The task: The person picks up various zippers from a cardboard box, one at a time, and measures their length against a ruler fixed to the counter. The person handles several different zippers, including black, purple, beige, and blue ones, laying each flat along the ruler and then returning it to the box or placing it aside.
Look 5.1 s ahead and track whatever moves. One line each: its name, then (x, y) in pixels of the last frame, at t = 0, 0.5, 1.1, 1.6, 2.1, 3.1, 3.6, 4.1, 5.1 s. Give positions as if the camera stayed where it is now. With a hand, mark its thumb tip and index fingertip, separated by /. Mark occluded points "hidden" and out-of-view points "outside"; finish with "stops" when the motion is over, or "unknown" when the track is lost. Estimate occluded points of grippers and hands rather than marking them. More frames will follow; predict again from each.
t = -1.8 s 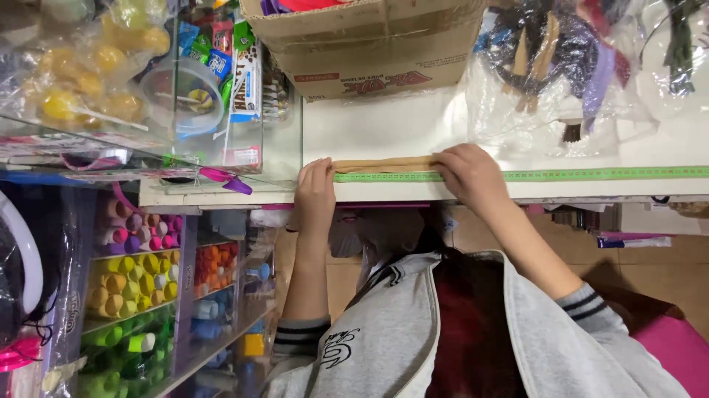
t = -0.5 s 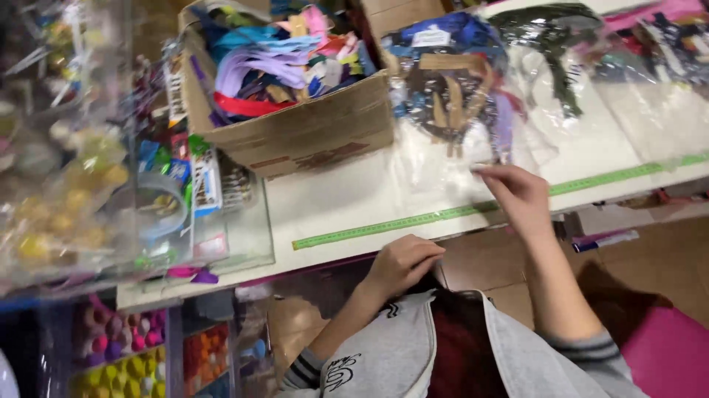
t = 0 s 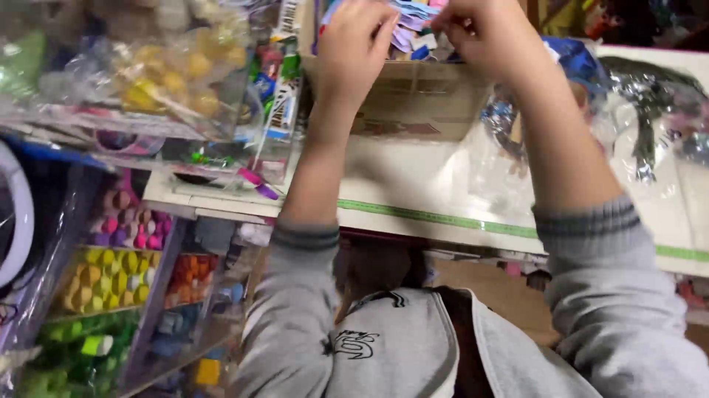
lavender zipper: hidden hidden outside outside (403, 168) (383, 191) (387, 191) (389, 182) (524, 183)
left hand: (394, 14)/(394, 22) (387, 7)/outside outside outside (355, 151)/(341, 142) (323, 198)/(326, 172) (324, 197)/(327, 172) (345, 191)/(343, 190) (472, 223)/(479, 221)
right hand: (451, 25)/(435, 29) (419, 16)/(408, 12) outside outside (463, 189)/(480, 187) (436, 209)/(428, 203) (447, 206)/(436, 199) (436, 201)/(427, 197) (522, 208)/(527, 209)

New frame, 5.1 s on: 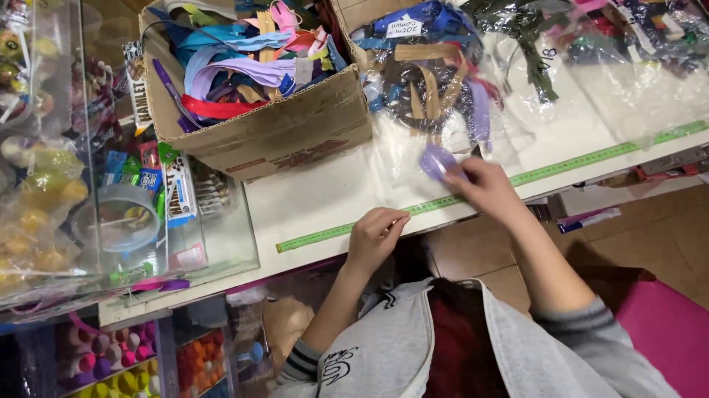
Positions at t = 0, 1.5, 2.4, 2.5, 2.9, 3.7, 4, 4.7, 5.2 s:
lavender zipper: (435, 161) hidden hidden hidden hidden (406, 91) stops
lavender zipper: (238, 66) hidden (249, 19) (213, 20) (191, 100) (308, 234) (309, 236) (314, 232) (321, 225)
left hand: (406, 219)/(410, 215) (256, 74)/(248, 60) (238, 38)/(246, 29) (212, 34)/(210, 7) (142, 120)/(91, 93) (263, 233)/(260, 232) (251, 259)/(251, 241) (261, 258)/(255, 243) (276, 244)/(279, 244)
right hand: (447, 182)/(452, 180) (261, 64)/(265, 56) (264, 38)/(246, 33) (239, 69)/(215, 42) (274, 55)/(231, 51) (352, 218)/(342, 217) (359, 217)/(351, 214) (379, 212)/(362, 211) (373, 211)/(363, 210)

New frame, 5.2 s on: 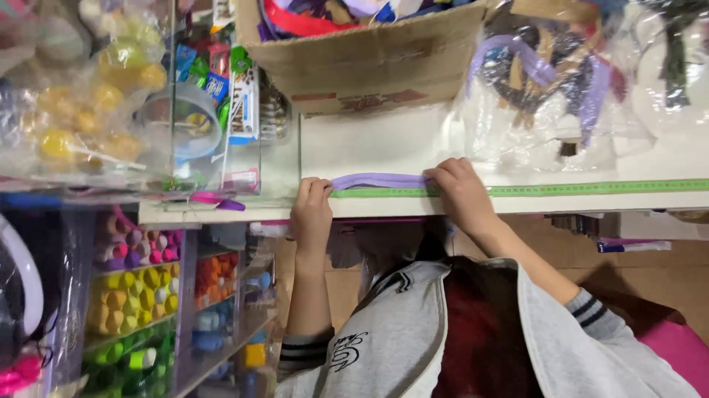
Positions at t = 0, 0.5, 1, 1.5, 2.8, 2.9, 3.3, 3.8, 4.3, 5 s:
lavender zipper: (379, 179) (480, 180) (516, 52) (561, 1) stops
lavender zipper: hidden outside outside outside (362, 13) (361, 16) (357, 27) outside outside outside
left hand: (329, 186)/(331, 188) (490, 216)/(487, 212) (483, 151)/(475, 149) (480, 159)/(469, 151) outside (348, 30)/(352, 7) (336, 29)/(340, 25) outside outside outside
right hand: (437, 179)/(428, 175) (494, 198)/(492, 195) (520, 70)/(529, 83) (541, 83)/(564, 41) (360, 1)/outside (365, 7)/outside (369, 14)/(366, 1) outside outside outside

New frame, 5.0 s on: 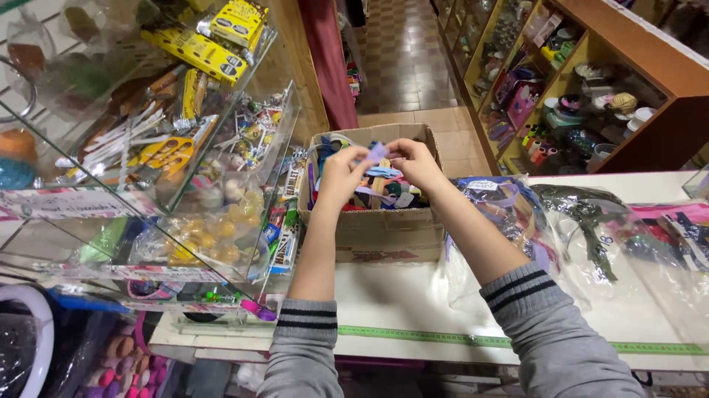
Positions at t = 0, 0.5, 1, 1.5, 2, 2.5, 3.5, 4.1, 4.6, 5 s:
lavender zipper: (377, 153) (373, 181) (364, 304) (360, 320) (363, 315) (365, 313) (364, 315) (364, 315) (370, 316) (374, 316)
left hand: (376, 164)/(373, 156) (367, 191)/(369, 185) (350, 301)/(335, 274) (336, 316)/(317, 307) (340, 311)/(324, 305) (345, 308)/(332, 309) (341, 313)/(324, 301) (337, 311)/(331, 309) (335, 315)/(336, 312) (320, 326)/(327, 304)
right hand: (394, 164)/(382, 149) (373, 203)/(367, 197) (386, 321)/(378, 294) (402, 331)/(395, 330) (403, 334)/(397, 332) (406, 334)/(399, 332) (408, 325)/(399, 324) (406, 327)/(399, 326) (410, 322)/(404, 319) (424, 324)/(415, 319)

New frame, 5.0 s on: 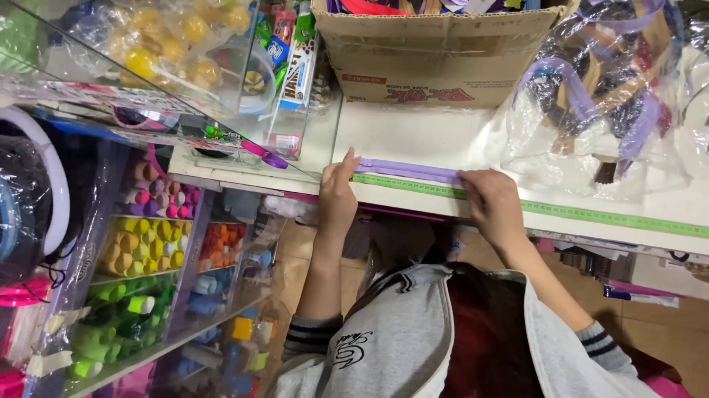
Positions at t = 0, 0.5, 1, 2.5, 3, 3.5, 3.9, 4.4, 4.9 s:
lavender zipper: (410, 170) (403, 172) (401, 173) (455, 181) (547, 130) (597, 38) (581, 100) stops
left hand: (345, 174)/(353, 151) (345, 181)/(352, 153) (348, 170)/(347, 151) (467, 210)/(470, 205) (543, 166)/(530, 140) (555, 155)/(541, 154) (523, 147)/(516, 118) outside outside
right hand: (467, 183)/(457, 177) (463, 186)/(449, 179) (462, 186)/(451, 180) (477, 200)/(479, 197) (591, 136)/(590, 134) (588, 32)/outside (570, 178)/(570, 160) outside outside

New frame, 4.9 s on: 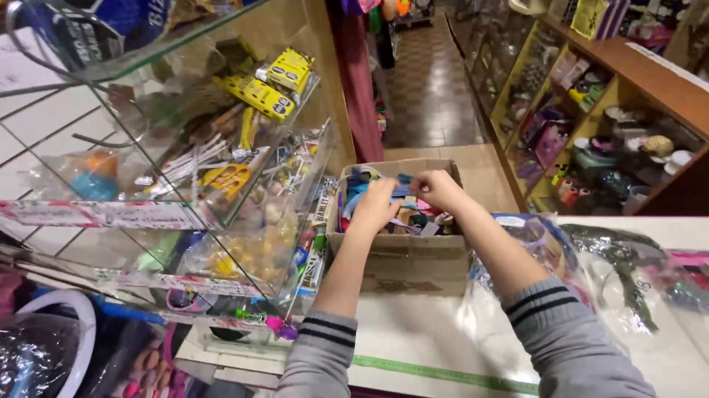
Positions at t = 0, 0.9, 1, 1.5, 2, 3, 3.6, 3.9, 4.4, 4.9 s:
light blue zipper: (403, 190) (404, 262) (405, 300) (400, 354) (401, 354) (406, 350) (524, 364) (550, 350) (510, 266) hidden
left hand: (401, 204)/(399, 188) (387, 237)/(376, 241) (378, 269)/(367, 276) (354, 346)/(352, 334) (348, 359)/(358, 340) (360, 354)/(359, 347) (528, 391)/(521, 385) (555, 384)/(560, 379) (501, 361)/(509, 357) (390, 214)/(393, 215)
right hand: (414, 192)/(413, 192) (444, 301)/(436, 291) (448, 334)/(444, 324) (449, 357)/(448, 352) (462, 367)/(447, 360) (460, 362)/(452, 359) (539, 388)/(536, 384) (561, 364)/(568, 365) (548, 299)/(563, 291) (451, 229)/(450, 234)

